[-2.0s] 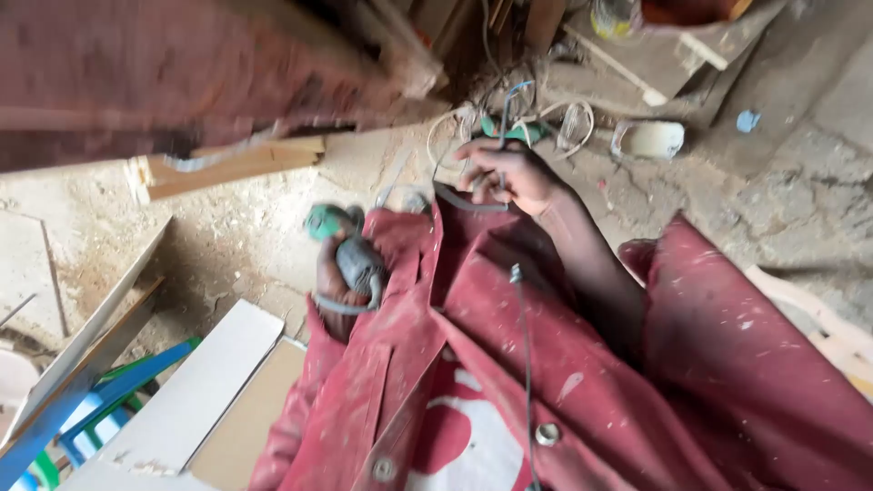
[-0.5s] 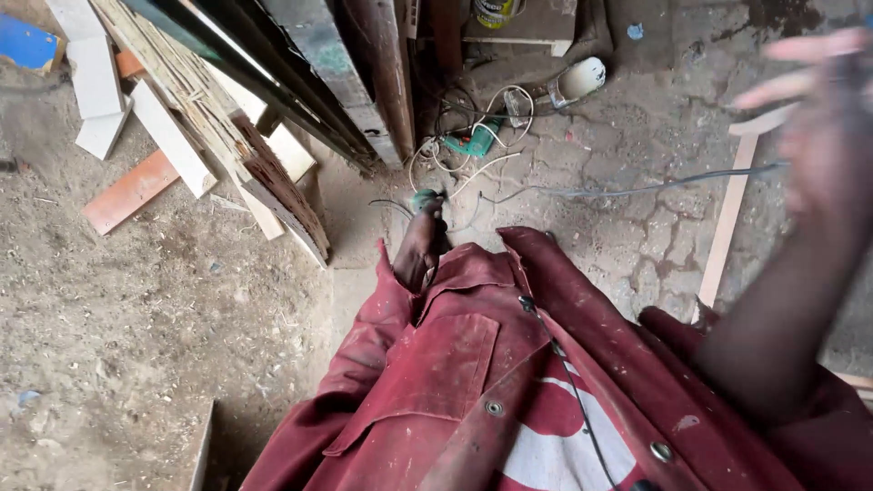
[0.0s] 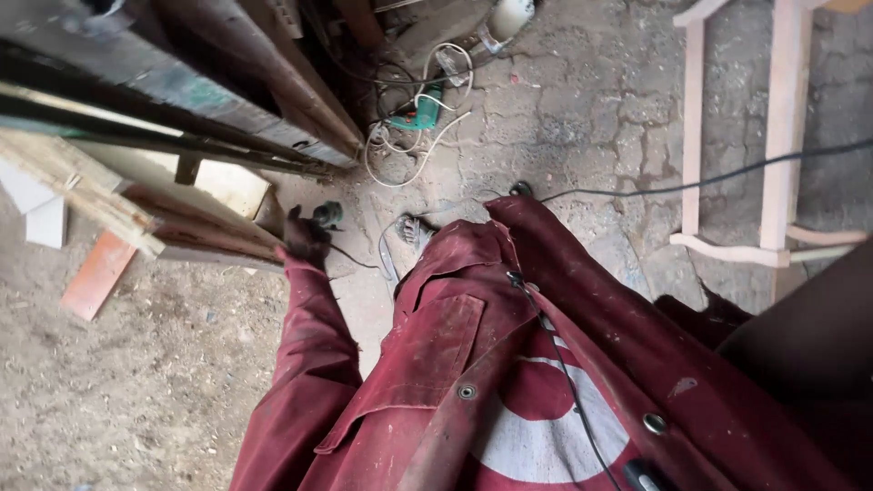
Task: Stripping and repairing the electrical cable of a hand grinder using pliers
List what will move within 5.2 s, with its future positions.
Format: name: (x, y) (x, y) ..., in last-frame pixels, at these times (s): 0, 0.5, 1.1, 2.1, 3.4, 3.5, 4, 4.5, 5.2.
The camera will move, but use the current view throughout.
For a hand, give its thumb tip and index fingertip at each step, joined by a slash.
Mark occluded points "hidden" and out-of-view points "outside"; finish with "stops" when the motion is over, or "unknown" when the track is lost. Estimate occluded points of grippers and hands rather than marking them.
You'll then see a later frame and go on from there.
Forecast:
green hand grinder: (325, 217) (329, 222) (329, 215) hidden hidden hidden (395, 253) stops
grinder power cable with blue wire end: (709, 179) (664, 193) (651, 189) outside outside outside outside outside outside
left hand: (299, 207)/(307, 206) (295, 217)/(287, 227) (292, 216)/(287, 219) (640, 274)/(641, 269) outside outside outside outside outside

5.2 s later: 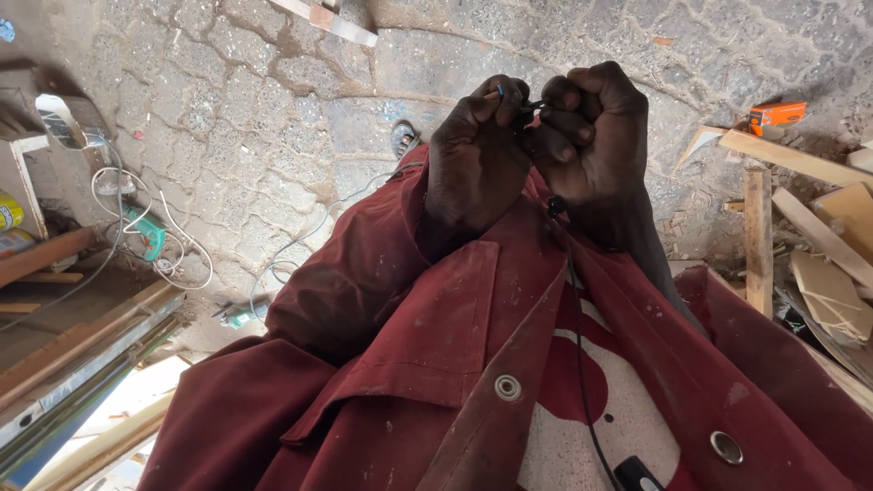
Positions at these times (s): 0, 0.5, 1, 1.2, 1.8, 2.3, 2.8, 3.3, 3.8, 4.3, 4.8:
grinder power cable with blue wire end: (524, 108) (520, 133) (577, 133) (557, 125) (536, 164) (483, 187) (283, 318) (286, 254) (275, 222) (292, 223) (272, 244)
yellow-handled pliers: hidden hidden hidden hidden hidden hidden (429, 241) (314, 188) (387, 172) (383, 177) (374, 223)
left hand: (499, 97)/(496, 123) (494, 116)/(487, 130) (584, 141)/(584, 147) (568, 130)/(558, 149) (552, 168)/(543, 180) (491, 184)/(509, 176) (397, 239)/(425, 258) (319, 260)/(307, 259) (293, 220)/(292, 205) (306, 202)/(322, 202) (283, 218)/(314, 233)
right hand: (571, 73)/(589, 101) (570, 112)/(591, 133) (626, 125)/(622, 148) (578, 169)/(563, 182) unknown

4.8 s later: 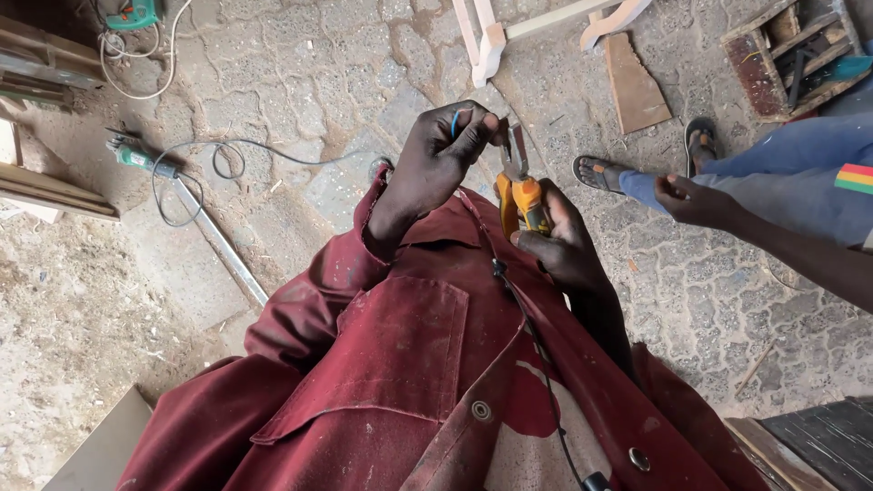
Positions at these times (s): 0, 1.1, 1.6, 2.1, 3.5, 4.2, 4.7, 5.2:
grinder power cable with blue wire end: (461, 123) (459, 136) (460, 134) (454, 151) (449, 105) (457, 132) (464, 144) (476, 151)
yellow-handled pliers: (518, 187) (517, 170) (519, 165) (511, 161) (535, 149) (513, 163) (508, 164) (509, 171)
left hand: (498, 115)/(499, 148) (497, 127)/(495, 163) (497, 127)/(491, 165) (510, 162)/(462, 162) (468, 97)/(485, 132) (491, 134)/(481, 165) (485, 139)/(481, 152) (488, 173)/(478, 167)
right hand: (502, 236)/(512, 198) (507, 223)/(519, 219) (482, 202)/(507, 203) (493, 178)/(516, 191) (505, 163)/(509, 149) (491, 194)/(491, 177) (478, 184)/(484, 192) (485, 191)/(499, 212)

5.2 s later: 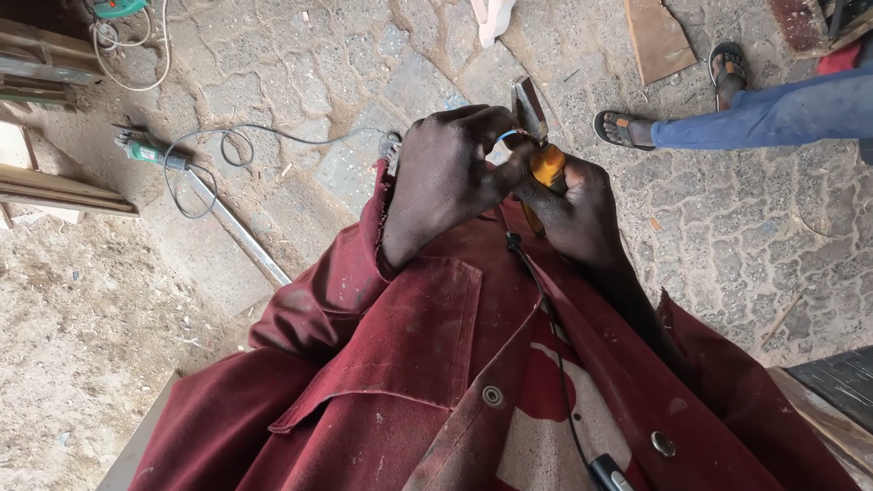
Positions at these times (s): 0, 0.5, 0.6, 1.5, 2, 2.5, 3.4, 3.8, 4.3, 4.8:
grinder power cable with blue wire end: (509, 135) (498, 151) (497, 146) (506, 122) (518, 120) (518, 123) (524, 150) (475, 145) (494, 110) (534, 100)
yellow-handled pliers: (540, 150) (533, 158) (533, 152) (590, 128) (588, 102) (588, 111) (567, 119) (528, 132) (533, 144) (542, 144)
left hand: (523, 158)/(511, 151) (539, 165)/(489, 165) (533, 161)/(481, 164) (523, 114)/(517, 144) (528, 127)/(521, 164) (527, 132)/(524, 136) (523, 163)/(525, 183) (471, 144)/(479, 157) (484, 107)/(488, 136) (525, 95)/(512, 120)
right hand: (515, 173)/(530, 194) (512, 176)/(529, 194) (513, 176)/(528, 192) (567, 119)/(561, 124) (547, 120)/(546, 119) (559, 121)/(553, 118) (519, 136)/(526, 129) (497, 166)/(503, 164) (523, 194)/(511, 162) (530, 201)/(512, 131)

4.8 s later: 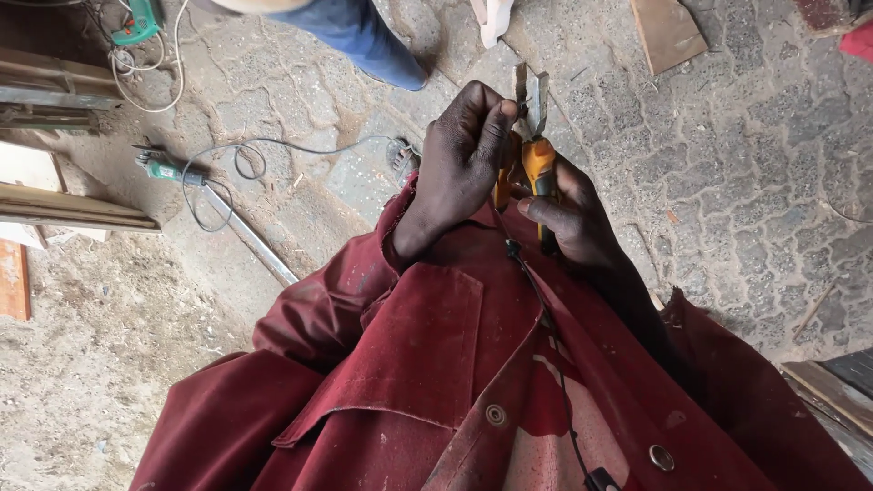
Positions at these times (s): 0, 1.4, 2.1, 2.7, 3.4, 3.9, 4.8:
grinder power cable with blue wire end: (520, 108) (506, 127) (506, 132) (457, 114) (503, 118) (504, 128) (505, 135)
yellow-handled pliers: (533, 150) (527, 154) (536, 152) (566, 138) (533, 151) (530, 150) (536, 153)
left hand: (511, 104)/(500, 129) (498, 124)/(504, 139) (521, 169)/(507, 146) (505, 119)/(446, 146) (495, 122)/(493, 147) (500, 133)/(490, 156) (521, 173)/(491, 157)
right hand: (523, 208)/(503, 139) (501, 188)/(510, 166) (520, 174)/(536, 202) (539, 150)/(533, 157) (504, 178)/(506, 165) (499, 174)/(513, 177) (520, 171)/(541, 199)

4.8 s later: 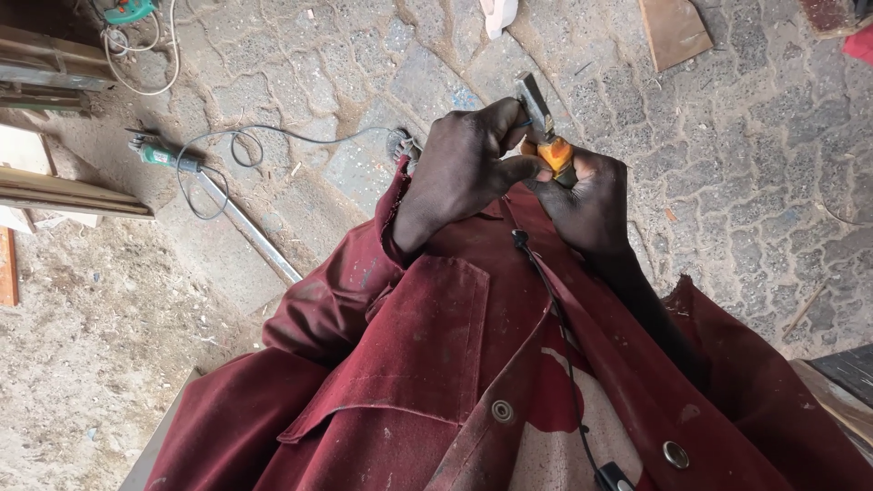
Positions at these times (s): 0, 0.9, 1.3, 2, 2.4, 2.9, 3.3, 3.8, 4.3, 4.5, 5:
grinder power cable with blue wire end: (524, 125) (516, 128) (509, 141) (475, 105) (457, 61) (582, 85) (603, 155) (600, 155) (594, 144) (597, 138) (598, 149)
yellow-handled pliers: (548, 146) (545, 140) (565, 127) (581, 105) (413, 231) (408, 286) (427, 266) stops
left hand: (538, 165)/(509, 148) (549, 154)/(499, 149) (543, 140)/(492, 153) (482, 78)/(480, 115) (468, 31)/(467, 49) (575, 87)/(556, 130) (601, 144)/(565, 183) (590, 161)/(590, 171) (573, 147)/(587, 143) (581, 145)/(588, 145) (587, 156)/(583, 163)
right hand: (535, 163)/(555, 192) (521, 154)/(524, 177) (526, 136)/(532, 159) (551, 136)/(559, 136) (417, 261)/(462, 244) (418, 293)/(425, 261) (612, 140)/(606, 124) (620, 151)/(623, 161) (619, 141)/(612, 181) (700, 119)/(662, 173) (612, 146)/(616, 150)

